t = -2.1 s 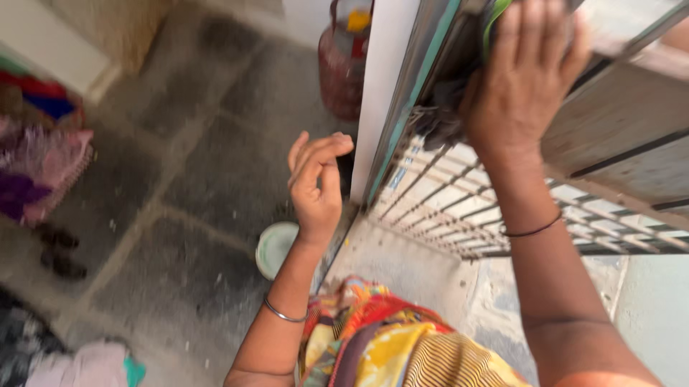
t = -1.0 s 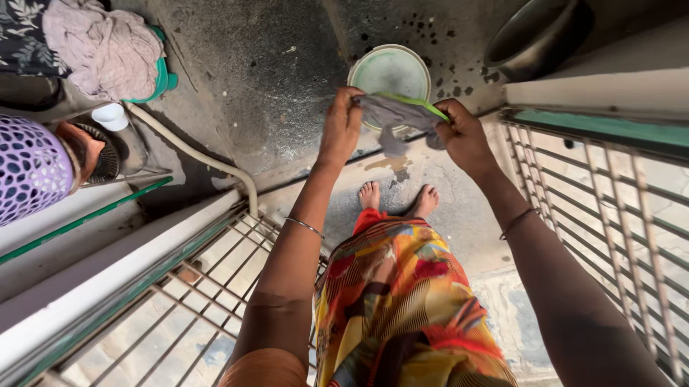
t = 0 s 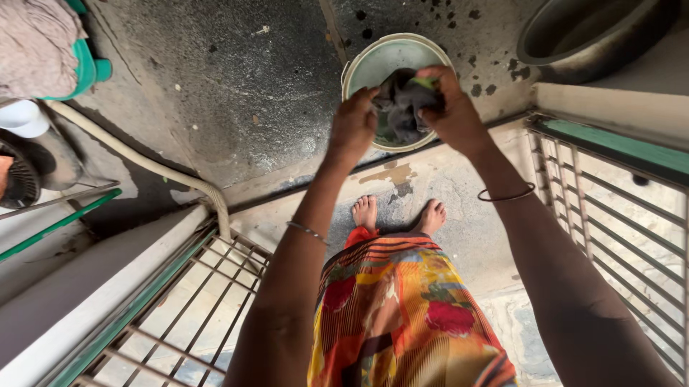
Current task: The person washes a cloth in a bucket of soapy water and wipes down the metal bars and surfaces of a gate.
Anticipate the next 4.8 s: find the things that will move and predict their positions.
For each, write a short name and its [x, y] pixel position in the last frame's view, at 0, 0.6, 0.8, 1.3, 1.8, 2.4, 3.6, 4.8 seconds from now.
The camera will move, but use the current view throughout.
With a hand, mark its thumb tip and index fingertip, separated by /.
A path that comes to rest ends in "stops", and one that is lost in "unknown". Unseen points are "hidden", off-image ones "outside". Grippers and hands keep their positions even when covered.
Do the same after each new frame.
grey cloth with green trim: [403, 104] [383, 62] [398, 90] [413, 74] [420, 91] [432, 86] [403, 121] [372, 136]
left hand: [369, 115]/[376, 94] [369, 88]/[371, 68] [380, 111]/[384, 93] [391, 105]/[395, 87] [390, 111]/[396, 97] [389, 109]/[396, 96] [386, 117]/[393, 117] [371, 138]/[374, 142]
right hand: [424, 115]/[421, 82] [408, 58]/[406, 46] [428, 97]/[426, 90] [415, 73]/[414, 65] [444, 110]/[442, 90] [440, 89]/[445, 73] [418, 118]/[417, 89] [375, 104]/[369, 97]

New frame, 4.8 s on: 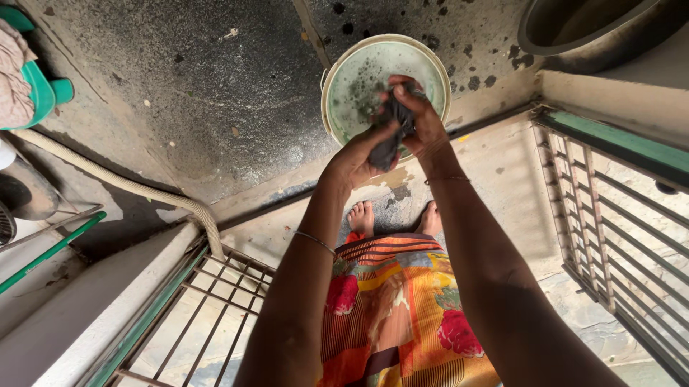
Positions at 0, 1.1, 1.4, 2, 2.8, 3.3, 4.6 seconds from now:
grey cloth with green trim: [392, 127] [380, 120] [386, 135] [380, 188] outside hidden hidden
left hand: [391, 129]/[395, 135] [383, 138]/[372, 129] [385, 161]/[369, 131] [394, 207]/[376, 184] outside unknown
right hand: [397, 86]/[391, 79] [377, 84]/[374, 100] [395, 91]/[387, 107] [379, 130]/[384, 169] outside unknown

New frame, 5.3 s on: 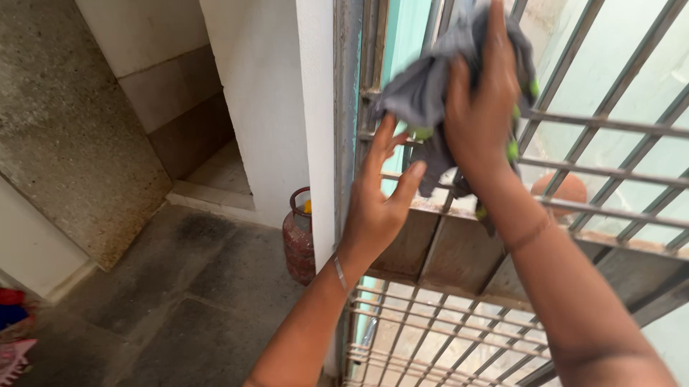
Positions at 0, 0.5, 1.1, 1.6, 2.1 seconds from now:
grey cloth with green trim: [458, 102] [446, 74] [443, 98] [473, 103] [554, 112]
left hand: [420, 167]/[393, 115] [372, 180]/[355, 130] [385, 202]/[376, 160] [411, 208]/[404, 169] [450, 210]/[447, 171]
right hand: [467, 71]/[484, 22] [430, 34]/[451, 23] [506, 48]/[520, 29] [513, 73]/[526, 55] [580, 84]/[604, 70]

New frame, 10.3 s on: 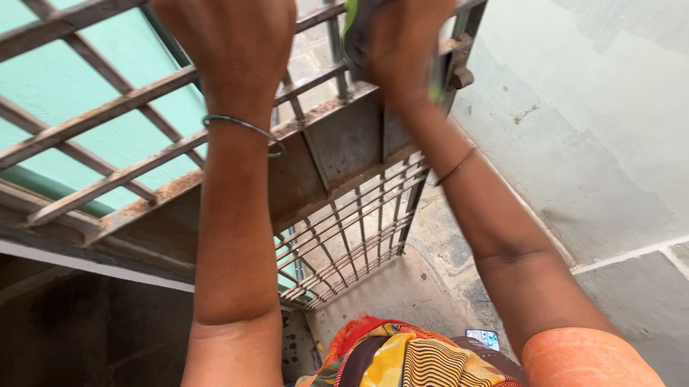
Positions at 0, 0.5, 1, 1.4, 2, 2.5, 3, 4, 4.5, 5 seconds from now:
grey cloth with green trim: [371, 38] [392, 60] [376, 85] [416, 76] [416, 93] [427, 81] [440, 125] [430, 131] [441, 110] [391, 128]
right hand: [397, 10]/outside [404, 27]/[410, 19] [369, 100]/[366, 89] [433, 79]/[425, 50] [431, 80]/[433, 49] [438, 71]/[437, 45] [447, 73]/[433, 45] [443, 67]/[429, 41] [462, 83]/[447, 50] [409, 101]/[395, 66]

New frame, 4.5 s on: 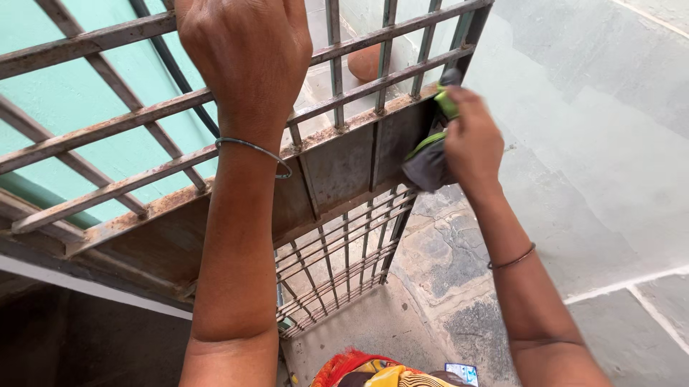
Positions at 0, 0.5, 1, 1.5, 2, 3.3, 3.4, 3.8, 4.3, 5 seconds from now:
grey cloth with green trim: [434, 145] [387, 159] [419, 145] [417, 153] [423, 151] [425, 172] [428, 170] [418, 167] [425, 164] [426, 174]
left hand: outside/[270, 16] outside/[270, 12] outside outside outside outside outside outside outside outside
right hand: [454, 123]/[441, 92] [404, 136]/[393, 104] [432, 111]/[420, 81] [435, 115]/[424, 87] [442, 116]/[427, 91] [436, 128]/[424, 88] [437, 119]/[426, 82] [432, 126]/[423, 88] [442, 122]/[426, 88] [444, 138]/[447, 115]

